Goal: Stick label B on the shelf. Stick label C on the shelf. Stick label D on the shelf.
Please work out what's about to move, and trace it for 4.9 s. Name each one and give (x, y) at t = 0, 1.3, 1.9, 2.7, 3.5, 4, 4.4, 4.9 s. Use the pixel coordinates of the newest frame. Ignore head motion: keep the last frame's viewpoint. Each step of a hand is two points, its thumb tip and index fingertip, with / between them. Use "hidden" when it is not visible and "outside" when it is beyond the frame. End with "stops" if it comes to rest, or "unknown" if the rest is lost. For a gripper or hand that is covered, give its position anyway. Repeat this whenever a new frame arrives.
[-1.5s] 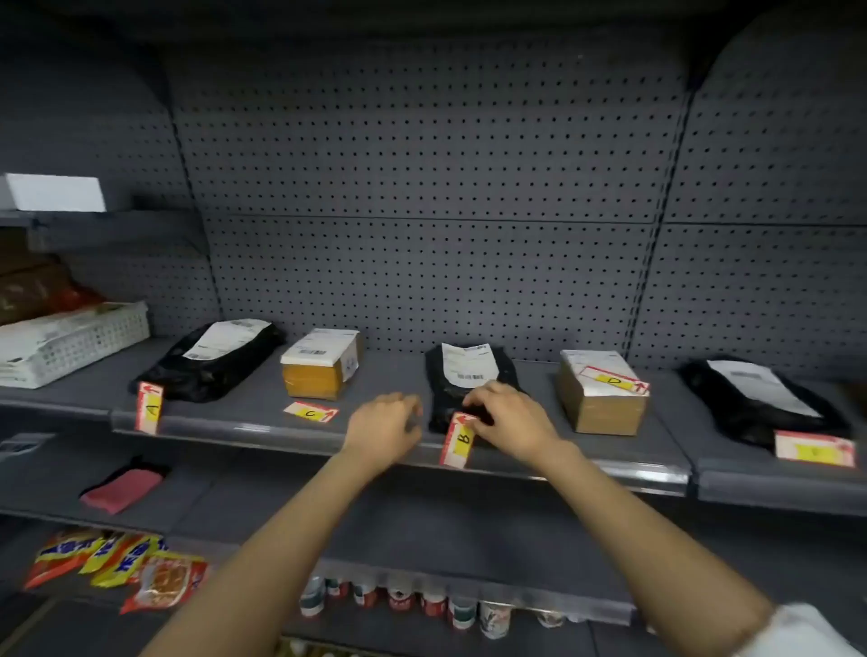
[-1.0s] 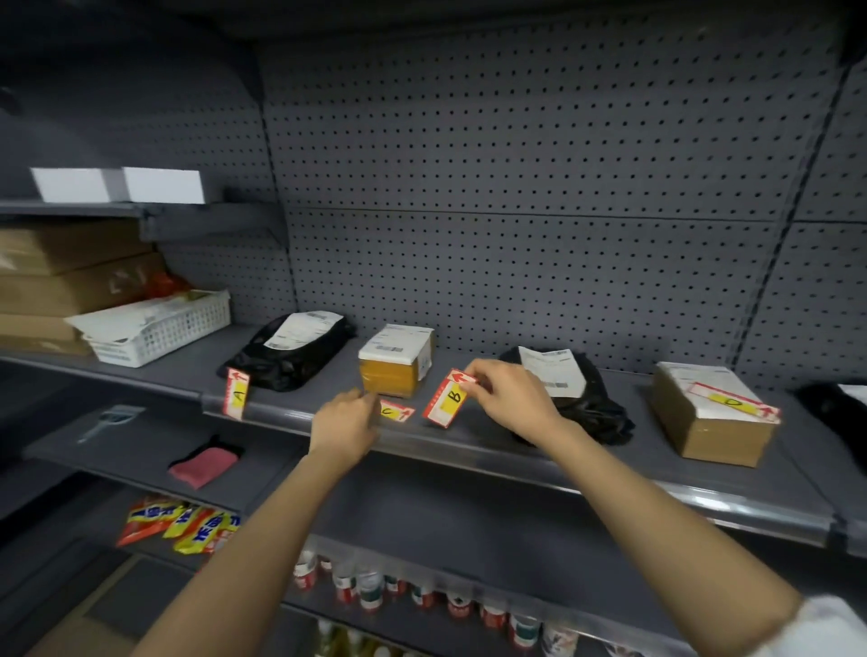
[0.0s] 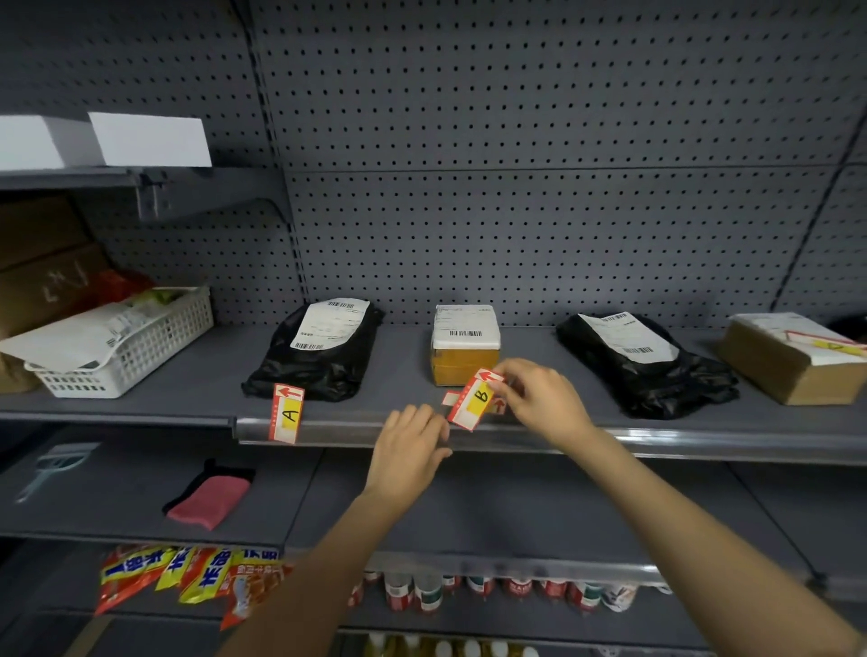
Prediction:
red and yellow label B: (475, 400) (472, 421) stops
red and yellow label C: (494, 405) (535, 383) (728, 415) (697, 428) (669, 430) stops
red and yellow label D: (828, 345) (828, 345) (828, 345) (828, 345) (828, 345) (823, 342) (852, 337) outside
left hand: (448, 453)/(440, 440) (509, 377)/(512, 368) (689, 463)/(686, 434) (677, 464)/(679, 453) (812, 414)/(803, 396) (834, 365)/(827, 350) (854, 400)/(845, 394) (858, 468)/(848, 434)
right hand: (491, 381)/(491, 381) (551, 394)/(557, 388) (766, 406)/(760, 404) (731, 409)/(722, 405) outside (863, 350)/(858, 338) outside outside

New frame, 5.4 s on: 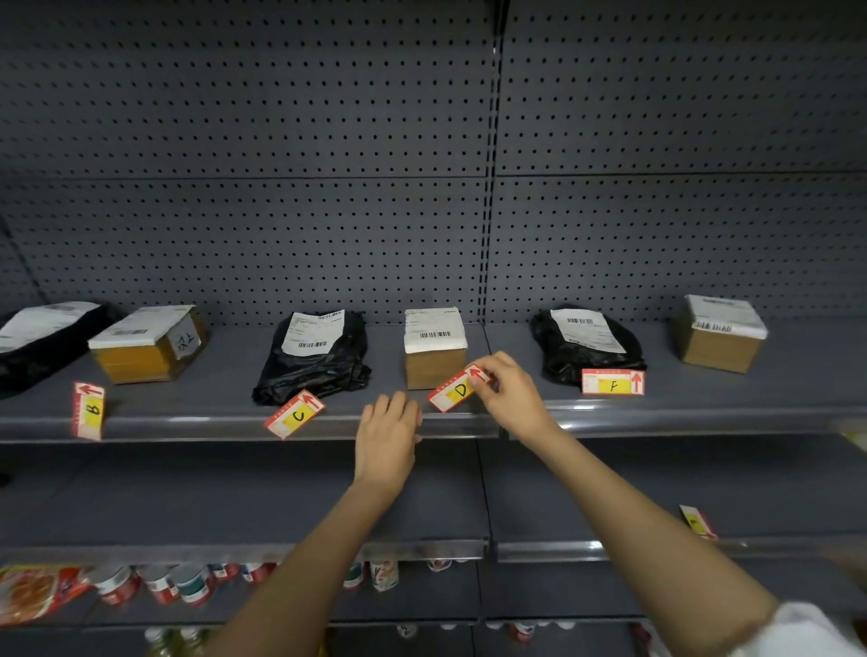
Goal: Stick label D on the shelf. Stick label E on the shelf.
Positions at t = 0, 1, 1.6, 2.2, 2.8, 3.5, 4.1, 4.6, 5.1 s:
red and yellow label D: (458, 389) (444, 408) stops
red and yellow label E: (698, 522) (698, 522) (698, 522) (698, 522) (690, 537) (642, 391) (625, 397) stops
red and yellow label F: (614, 382) (614, 382) (614, 382) (614, 382) (614, 382) (614, 382) (614, 382) (609, 380) (647, 362)
left hand: (415, 434)/(414, 420) (558, 435)/(565, 414) (746, 526)/(748, 510) (679, 540)/(676, 529) (686, 537)/(684, 521) (601, 438)/(598, 416) (607, 437)/(608, 423) (612, 390)/(603, 370) (645, 387)/(644, 362)
right hand: (471, 376)/(466, 369) (598, 412)/(595, 402) (808, 527)/(799, 524) (724, 541)/(722, 521) (725, 555)/(717, 541) (667, 373)/(655, 370) (640, 374)/(629, 373) (645, 371)/(649, 376) (666, 355)/(675, 355)

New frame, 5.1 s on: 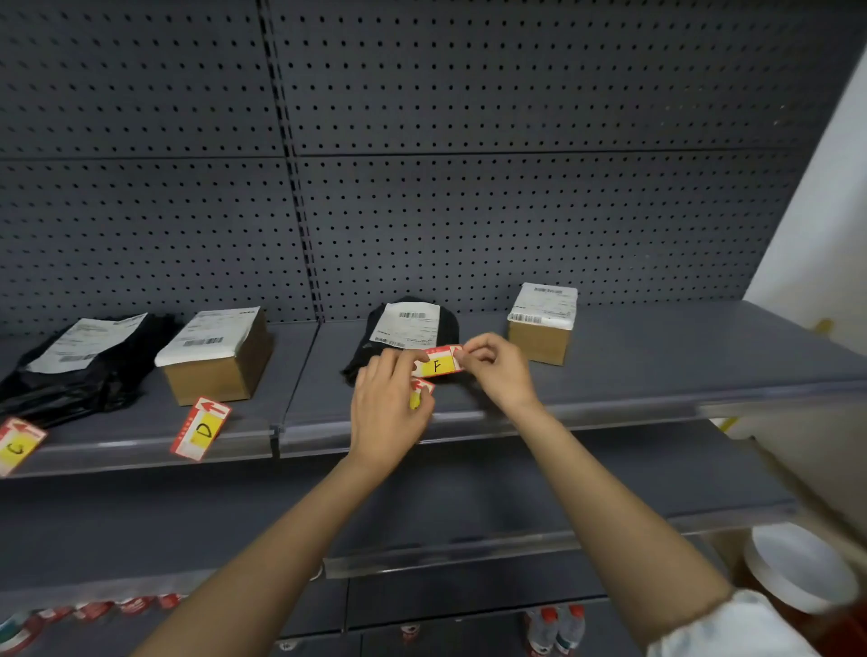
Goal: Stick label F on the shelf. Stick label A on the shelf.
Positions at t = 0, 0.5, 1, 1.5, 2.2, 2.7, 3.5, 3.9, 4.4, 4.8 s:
red and yellow label F: (438, 362) (562, 349) (588, 372) (587, 392) (589, 402) stops
left hand: (420, 392)/(418, 365) (560, 403)/(562, 382) (581, 430)/(571, 401) (578, 435)/(572, 419) (431, 469)/(424, 446) outside outside outside outside outside
right hand: (454, 354)/(462, 353) (596, 333)/(602, 331) (625, 348)/(627, 348) (613, 366)/(617, 366) (471, 422)/(465, 418) outside outside outside outside outside

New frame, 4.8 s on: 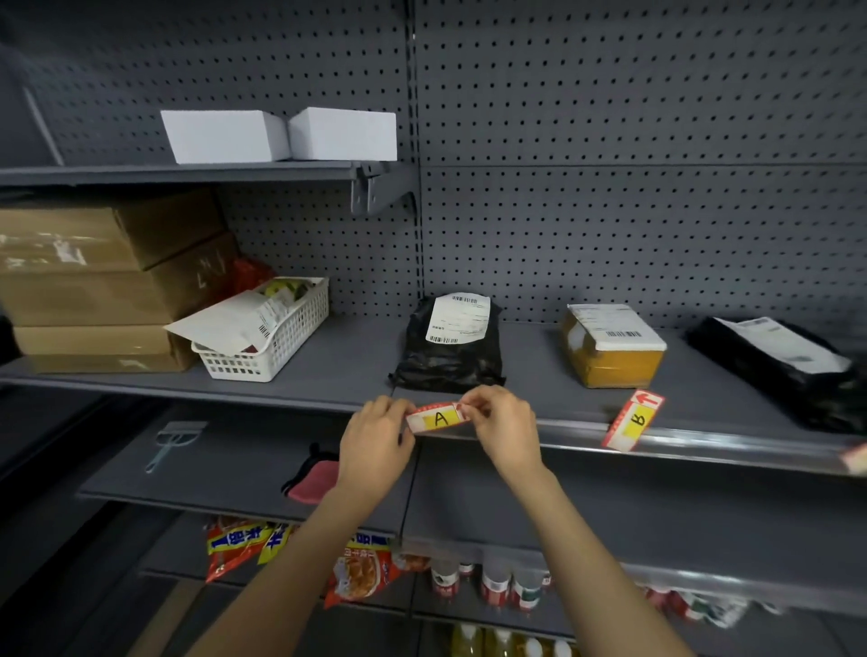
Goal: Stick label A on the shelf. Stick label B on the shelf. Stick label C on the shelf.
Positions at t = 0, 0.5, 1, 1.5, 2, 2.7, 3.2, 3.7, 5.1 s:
red and yellow label A: (438, 417) (441, 425) (420, 423) (420, 423) (420, 423) (420, 423) (420, 423) hidden hidden
red and yellow label B: (633, 420) (633, 420) (633, 420) (644, 429) (621, 441) (626, 442) (615, 441) stops
red and yellow label C: (855, 459) (855, 459) (855, 459) (855, 459) (855, 459) (855, 459) (855, 459) outside (838, 461)
left hand: (406, 428)/(411, 408) (407, 426)/(416, 409) (495, 413)/(500, 397) (611, 441)/(614, 418) (605, 451)/(606, 427) (604, 452)/(611, 427) (748, 436)/(756, 419) outside outside
right hand: (463, 412)/(460, 409) (471, 421)/(467, 416) (549, 411)/(543, 388) (677, 410)/(670, 405) (668, 440)/(662, 436) (683, 441)/(672, 430) (809, 457)/(800, 437) outside outside

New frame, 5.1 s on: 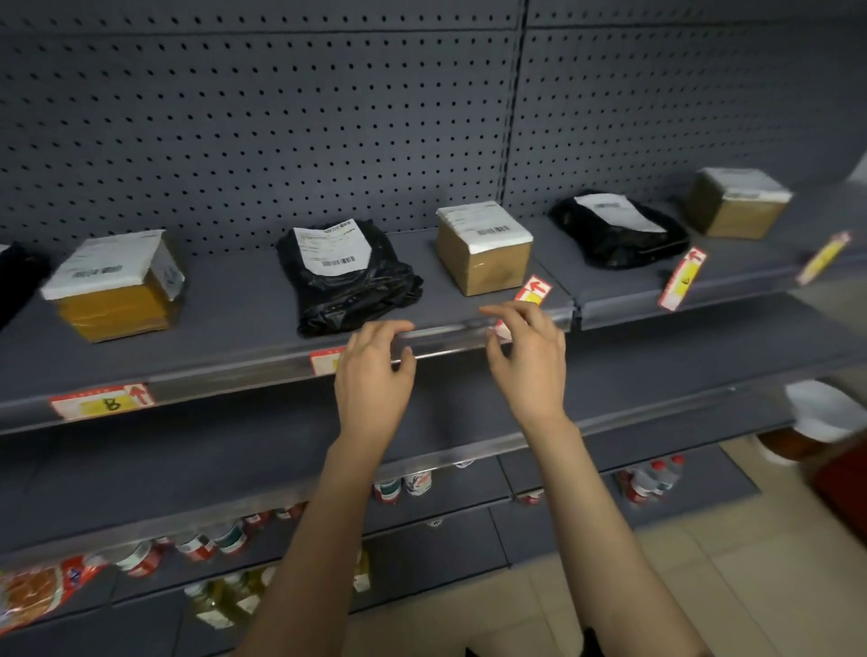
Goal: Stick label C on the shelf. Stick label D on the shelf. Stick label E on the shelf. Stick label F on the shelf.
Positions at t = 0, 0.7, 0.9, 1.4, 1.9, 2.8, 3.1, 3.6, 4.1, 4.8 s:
red and yellow label D: (524, 301) (525, 318) (507, 327) stops
red and yellow label E: (683, 278) (683, 278) (683, 278) (683, 278) (683, 278) (667, 293) (653, 298) (647, 306) (625, 309) (625, 309)
left hand: (406, 349)/(411, 326) (508, 325)/(503, 295) (494, 334)/(493, 309) (492, 337)/(495, 314) (617, 318)/(621, 289) (663, 306)/(661, 278) (657, 305)/(654, 279) (650, 309)/(648, 289) (733, 287)/(735, 259) (805, 286)/(804, 261)
right hand: (493, 335)/(485, 310) (558, 293)/(553, 291) (542, 309)/(540, 307) (550, 318)/(544, 306) (668, 293)/(669, 262) (703, 273)/(705, 270) (697, 272)/(696, 270) (708, 288)/(700, 281) (776, 268)/(770, 256) (848, 252)/(843, 251)

